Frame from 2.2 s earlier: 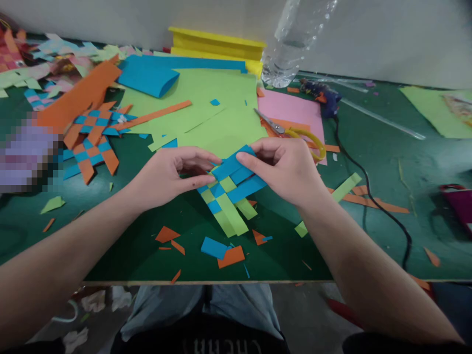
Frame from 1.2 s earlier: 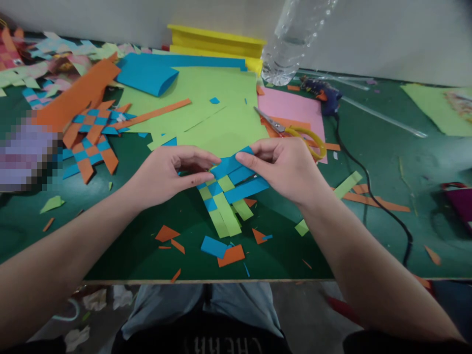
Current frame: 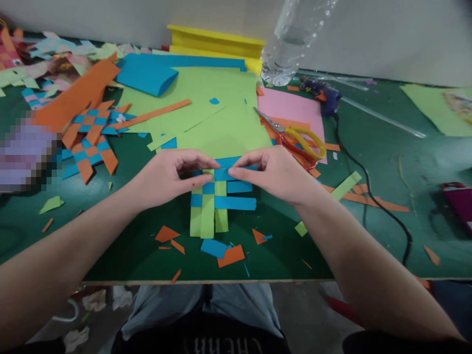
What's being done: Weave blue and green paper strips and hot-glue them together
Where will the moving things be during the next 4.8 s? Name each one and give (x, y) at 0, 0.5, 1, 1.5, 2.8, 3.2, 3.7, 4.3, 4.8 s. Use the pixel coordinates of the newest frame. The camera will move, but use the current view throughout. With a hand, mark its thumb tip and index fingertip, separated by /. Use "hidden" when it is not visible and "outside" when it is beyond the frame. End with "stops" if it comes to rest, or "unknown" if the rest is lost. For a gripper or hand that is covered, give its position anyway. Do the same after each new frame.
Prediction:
blue and green woven paper strips: (215, 195) (212, 197) (211, 195) (210, 197) (209, 200) (212, 199) (212, 200) (206, 179) (208, 180)
left hand: (215, 178)/(217, 171) (216, 180)/(216, 174) (218, 175)/(217, 166) (217, 180)/(218, 172) (216, 184)/(217, 176) (214, 174)/(215, 174) (216, 179)/(217, 176) (203, 157)/(203, 153) (206, 160)/(205, 155)
right hand: (222, 175)/(227, 176) (221, 183)/(225, 183) (220, 181)/(226, 182) (223, 178)/(221, 169) (221, 182)/(218, 176) (224, 180)/(217, 175) (223, 181)/(217, 177) (221, 186)/(221, 166) (227, 181)/(224, 163)

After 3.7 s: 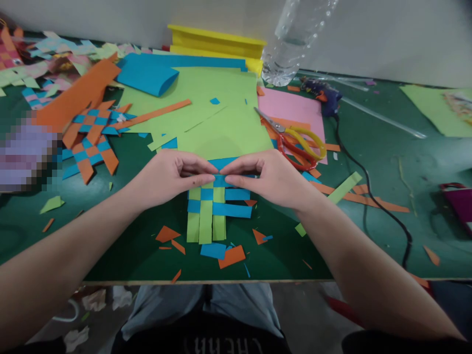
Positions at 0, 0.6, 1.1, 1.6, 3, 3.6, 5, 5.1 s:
blue and green woven paper strips: (212, 201) (207, 179) (209, 180) (211, 176) (210, 166) (207, 170) (205, 152) (204, 149)
left hand: (217, 180)/(218, 176) (204, 157)/(204, 154) (207, 161)/(206, 156) (206, 159)/(204, 148) (210, 157)/(211, 157) (215, 167)/(208, 161) (197, 146)/(190, 146) (196, 145)/(190, 141)
right hand: (224, 181)/(217, 177) (222, 187)/(221, 166) (228, 181)/(225, 163) (229, 172)/(228, 155) (223, 177)/(232, 177) (221, 182)/(231, 183) (229, 168)/(236, 156) (234, 159)/(241, 138)

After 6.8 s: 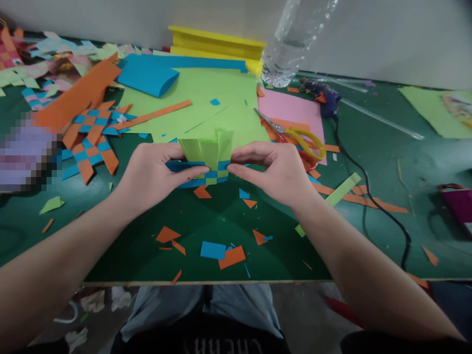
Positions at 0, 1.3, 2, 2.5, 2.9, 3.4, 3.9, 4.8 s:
blue and green woven paper strips: (206, 163) (197, 173) (196, 171) (195, 172) (198, 169) (196, 172) (194, 178) (196, 183)
left hand: (211, 168)/(212, 161) (208, 159)/(203, 149) (208, 157)/(200, 150) (206, 157)/(199, 151) (206, 159)/(180, 177) (209, 162)/(196, 160) (205, 162)/(195, 166) unknown
right hand: (225, 170)/(226, 162) (221, 169)/(219, 153) (222, 169)/(219, 157) (223, 165)/(220, 159) (225, 171)/(219, 144) (223, 177)/(212, 159) (221, 181)/(212, 167) (217, 178)/(220, 179)

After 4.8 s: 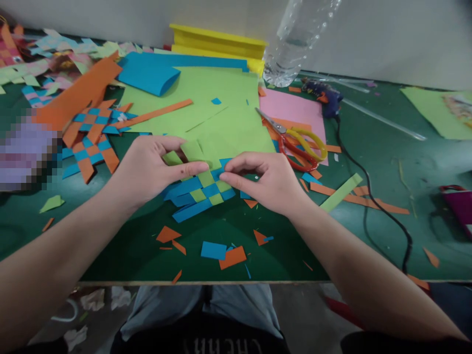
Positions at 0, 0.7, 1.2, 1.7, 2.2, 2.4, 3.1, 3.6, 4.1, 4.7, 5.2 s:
blue and green woven paper strips: (197, 183) (199, 187) (221, 142) (228, 145) (237, 153) (237, 154) (238, 160) (238, 157) (238, 157) (235, 162) (235, 162)
right hand: (218, 177)/(221, 179) (217, 188)/(221, 191) (235, 152)/(245, 161) (219, 176)/(225, 161) (223, 169)/(225, 154) (223, 168)/(226, 155) (226, 164)/(229, 144) (222, 169)/(230, 146) (223, 170)/(225, 153) (237, 148)/(239, 149) (240, 146)/(243, 152)

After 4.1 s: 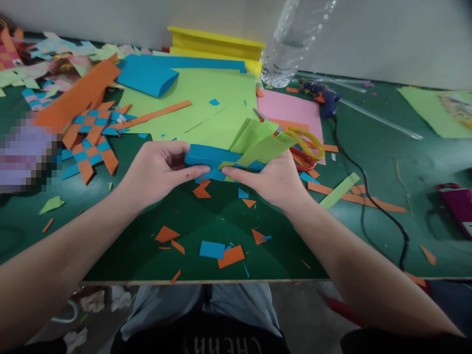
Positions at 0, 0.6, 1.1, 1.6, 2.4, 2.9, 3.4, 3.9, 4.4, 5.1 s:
blue and green woven paper strips: (235, 157) (232, 162) (232, 162) (234, 161) (233, 163) (226, 170) (226, 167) (224, 167) (220, 174) (213, 175)
left hand: (213, 171)/(210, 167) (212, 172)/(208, 168) (210, 171)/(205, 169) (209, 169)/(206, 156) (208, 167)/(204, 165) (206, 163)/(205, 165) (205, 161)/(204, 164) (206, 160)/(204, 157) (216, 176)/(210, 176) (211, 172)/(200, 171)
right hand: (221, 170)/(222, 153) (234, 148)/(237, 149) (237, 146)/(240, 152) (237, 145)/(246, 154) (236, 148)/(240, 155) (229, 156)/(238, 164) (232, 154)/(241, 164) (234, 153)/(238, 160) (220, 172)/(221, 167) (213, 182)/(255, 186)

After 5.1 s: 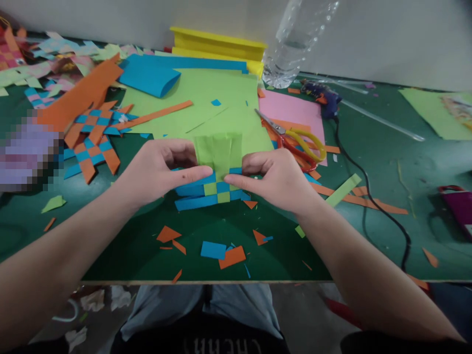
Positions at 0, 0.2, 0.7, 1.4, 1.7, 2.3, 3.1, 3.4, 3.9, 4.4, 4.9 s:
blue and green woven paper strips: (215, 175) (206, 190) (200, 169) (199, 172) (194, 180) (196, 183) (195, 183) (196, 184) (198, 189) (208, 174) (215, 171)
left hand: (213, 172)/(202, 172) (216, 182)/(213, 178) (204, 155)/(203, 152) (208, 156)/(200, 152) (206, 159)/(196, 163) (209, 166)/(186, 175) (211, 169)/(195, 174) (213, 170)/(197, 174) (215, 173)/(204, 177) (214, 165)/(207, 143) (210, 168)/(194, 149)
right hand: (215, 182)/(257, 187) (208, 197)/(252, 196) (216, 186)/(229, 191) (216, 189)/(233, 194) (216, 192)/(224, 192) (223, 181)/(210, 170) (223, 181)/(213, 166) (222, 184)/(212, 175) (223, 181)/(219, 167) (225, 175)/(232, 175) (223, 171)/(248, 177)

